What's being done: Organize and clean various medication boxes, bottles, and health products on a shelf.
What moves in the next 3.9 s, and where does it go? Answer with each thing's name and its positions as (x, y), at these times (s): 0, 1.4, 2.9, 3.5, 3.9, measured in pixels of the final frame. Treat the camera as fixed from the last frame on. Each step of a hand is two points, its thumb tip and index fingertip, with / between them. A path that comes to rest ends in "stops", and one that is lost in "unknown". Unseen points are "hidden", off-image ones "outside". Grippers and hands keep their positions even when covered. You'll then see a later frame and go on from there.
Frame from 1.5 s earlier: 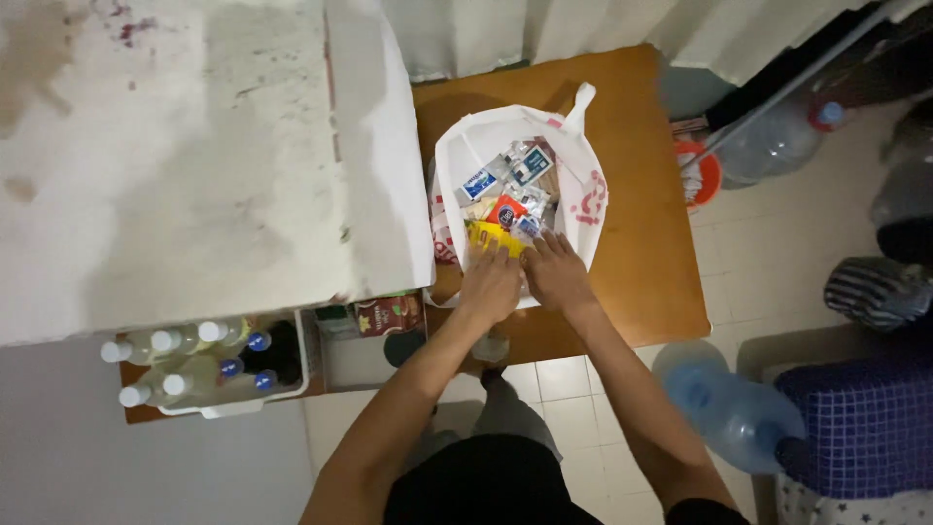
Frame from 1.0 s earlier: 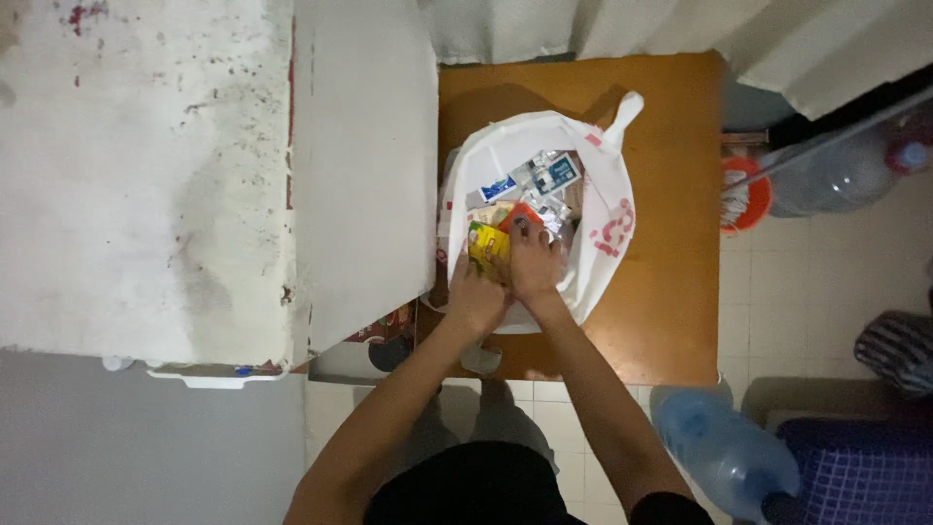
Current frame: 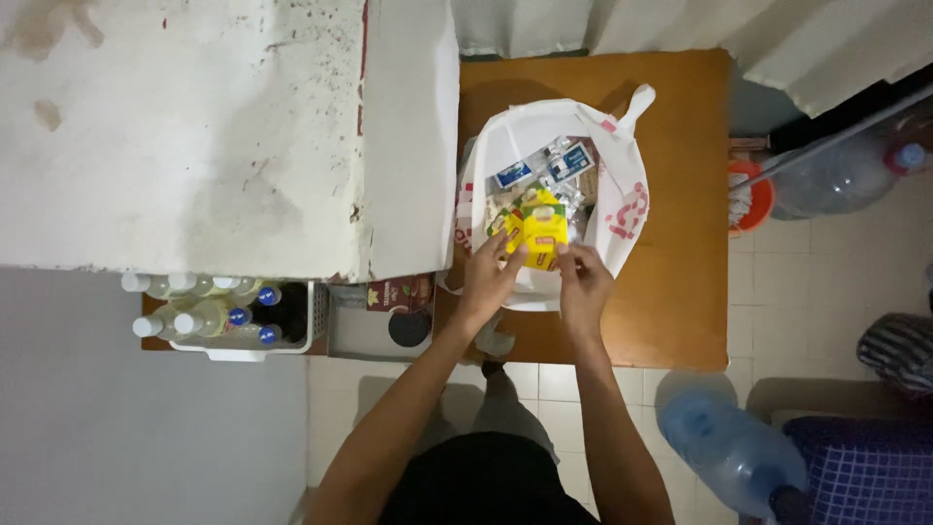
yellow and green tea sachet: (544, 235) (302, 370) (298, 374) (285, 386) (280, 404)
small grey cleaning cloth: (494, 340) (290, 361) (277, 377) (339, 370) (327, 381)
left hand: (525, 249)/(507, 229) (254, 378)/(292, 379) (266, 394)/(289, 372) (261, 390)/(283, 377) (248, 433)/(278, 381)
right hand: (562, 248)/(559, 250) (238, 428)/(224, 403) (278, 432)/(245, 410) (287, 423)/(271, 409) (295, 414)/(296, 379)

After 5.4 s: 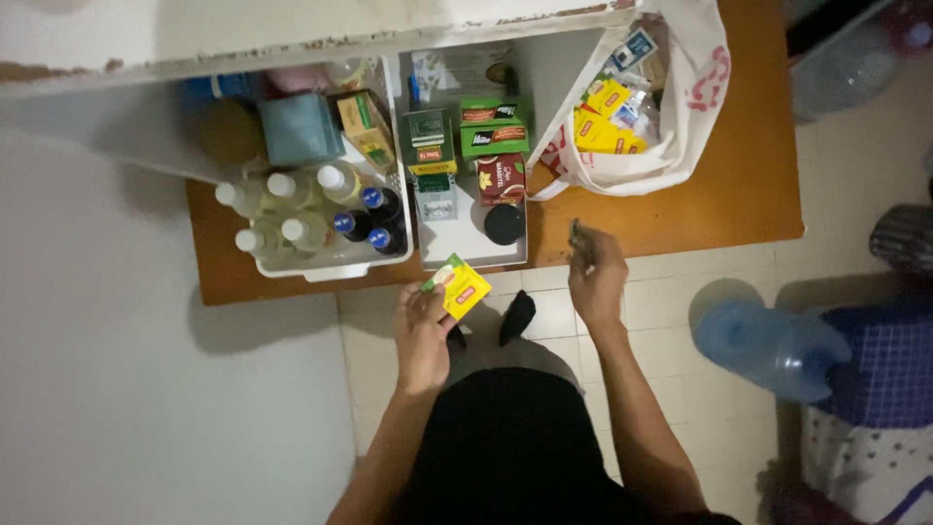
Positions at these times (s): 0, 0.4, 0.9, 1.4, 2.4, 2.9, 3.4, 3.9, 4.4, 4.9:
yellow and green tea sachet: (458, 286) (461, 269) (443, 252) (424, 212) (435, 197) stops
yellow and green tea sachet: hidden hidden hidden hidden hidden hidden (610, 129) (609, 134) (601, 160) (476, 259)
small grey cleaning cloth: (580, 245) (568, 225) (570, 227) (570, 227) (570, 227) (570, 227) hidden hidden hidden (571, 227)
left hand: (438, 288)/(433, 283) (442, 284)/(426, 272) (435, 272)/(440, 268) (434, 246)/(440, 228) (431, 230)/(442, 222) (542, 266)/(547, 255) (630, 159)/(622, 142) (614, 160)/(594, 131) (602, 154)/(597, 156) (475, 255)/(481, 247)
right hand: (578, 252)/(582, 228) (564, 234)/(566, 225) (459, 271)/(463, 265) (445, 233)/(440, 213) (447, 238)/(445, 199) (615, 232)/(615, 218) (620, 145)/(631, 123) (616, 128)/(624, 120) (614, 185)/(616, 188) (551, 248)/(552, 224)

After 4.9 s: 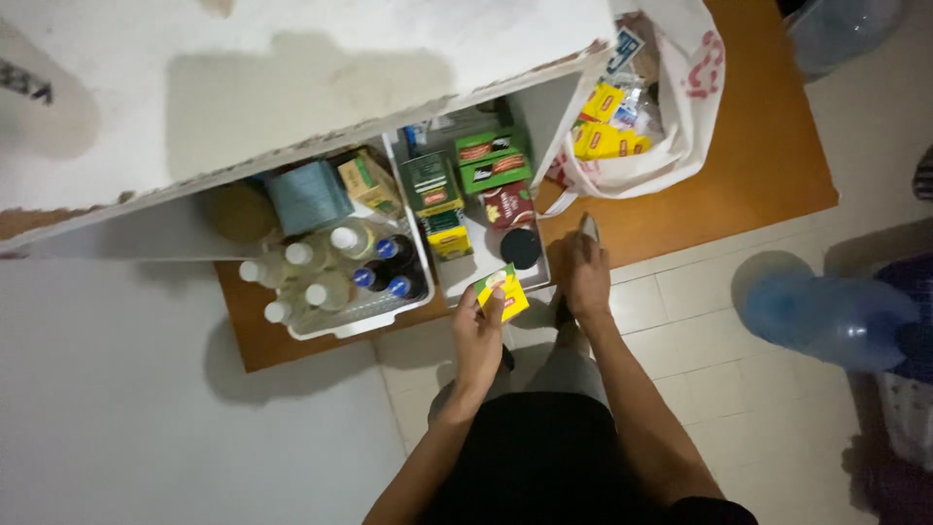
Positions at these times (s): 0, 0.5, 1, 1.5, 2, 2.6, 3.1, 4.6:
yellow and green tea sachet: (500, 295) (494, 318) (501, 336) (494, 335) (469, 325) (471, 319) (472, 343) (474, 315)
small grey cleaning cloth: (588, 232) (508, 287) (546, 303) (529, 258) (505, 285) (464, 291) (471, 301) (493, 311)
left hand: (498, 291)/(502, 280) (485, 313)/(498, 302) (492, 337)/(492, 315) (476, 345)/(487, 321) (446, 330)/(464, 313) (432, 332)/(463, 313) (435, 334)/(458, 307) (445, 323)/(452, 311)
right hand: (572, 262)/(568, 237) (506, 343)/(498, 325) (549, 335)/(540, 309) (532, 345)/(510, 329) (512, 357)/(492, 335) (460, 382)/(441, 361) (481, 378)/(465, 349) (513, 391)/(479, 360)

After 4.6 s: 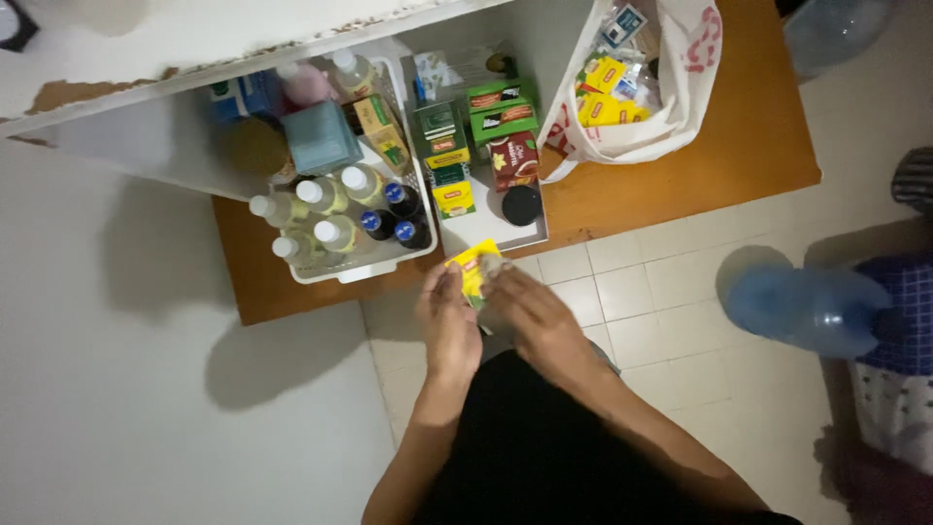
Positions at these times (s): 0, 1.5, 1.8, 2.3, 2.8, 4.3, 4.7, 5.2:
yellow and green tea sachet: (477, 271) (448, 216) (442, 204) (454, 197) stops
yellow and green tea sachet: (602, 73) (602, 73) (602, 73) (602, 73) (602, 73) (642, 78) (633, 130) (512, 220)
small grey cleaning cloth: (494, 273) (586, 216) (586, 216) (586, 216) (586, 216) hidden hidden (576, 207)
left hand: (451, 270)/(458, 260) (470, 259)/(465, 241) (466, 245)/(462, 224) (471, 243)/(468, 222) (591, 227)/(593, 210) (631, 139)/(623, 112) (633, 145)/(621, 141) (509, 223)/(510, 206)
right hand: (516, 333)/(486, 298) (467, 220)/(459, 211) (460, 211)/(449, 197) (475, 226)/(464, 205) (642, 165)/(643, 154) (650, 68)/(651, 64) (650, 141)/(646, 113) (578, 226)/(575, 202)

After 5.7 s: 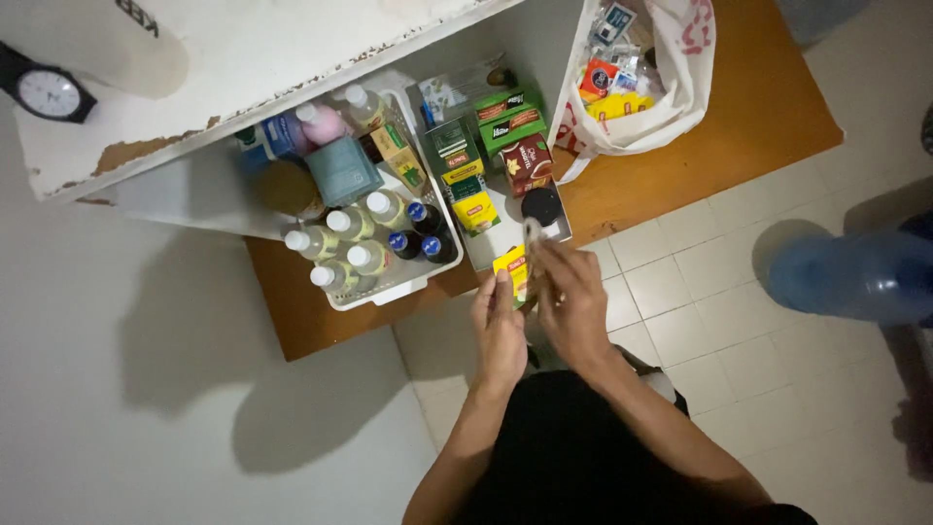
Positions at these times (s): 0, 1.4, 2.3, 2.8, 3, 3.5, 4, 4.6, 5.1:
yellow and green tea sachet: (512, 274) (511, 270) (523, 246) (511, 257) (532, 248) (518, 254) (505, 268) (488, 249) (467, 220)
small grey cleaning cloth: (534, 242) (524, 238) (505, 256) (514, 262) (511, 257) (553, 238) (587, 203) (600, 216) (600, 216)
left hand: (500, 278)/(515, 270) (496, 264)/(520, 236) (499, 262)/(500, 248) (489, 260)/(498, 252) (504, 265)/(501, 254) (495, 260)/(498, 252) (493, 273)/(492, 273) (479, 271)/(462, 252) (478, 243)/(494, 235)
right hand: (531, 280)/(527, 254) (554, 274)/(544, 243) (544, 281)/(521, 261) (555, 303)/(524, 265) (565, 283)/(533, 249) (593, 258)/(565, 233) (593, 209)/(587, 196) (507, 246)/(492, 234) (487, 233)/(473, 209)

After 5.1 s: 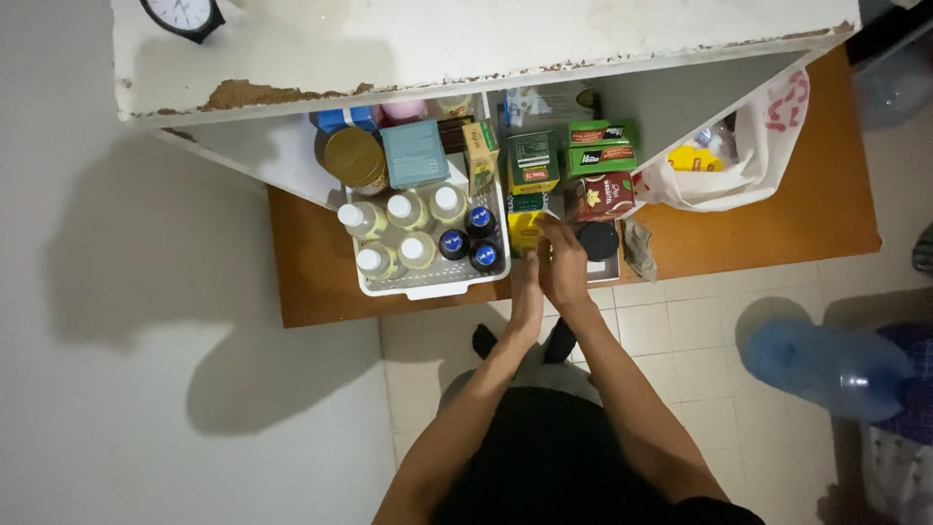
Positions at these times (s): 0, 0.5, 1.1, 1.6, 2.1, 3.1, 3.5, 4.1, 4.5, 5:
yellow and green tea sachet: (701, 160) (701, 160) (701, 160) (701, 160) (710, 152) (646, 222) (586, 259) (593, 298) (577, 292) hidden
small grey cleaning cloth: (639, 249) (639, 249) (639, 249) hidden hidden (629, 247) (646, 245) (586, 264) (593, 249) (540, 252)
left hand: (530, 253)/(541, 247) (531, 251)/(528, 242) (584, 276)/(583, 262) (735, 215)/(734, 188) (737, 196)/(711, 184) (648, 216)/(631, 215) (575, 258)/(575, 237) (572, 284)/(594, 271) (561, 286)/(577, 258) (514, 268)/(552, 264)
right hand: (547, 247)/(540, 221) (541, 246)/(546, 223) (625, 275)/(619, 253) (733, 164)/(730, 162) (720, 154)/(728, 150) (652, 261)/(658, 240) (659, 251)/(663, 240) (611, 314)/(610, 291) (608, 308)/(604, 282) (550, 293)/(549, 263)

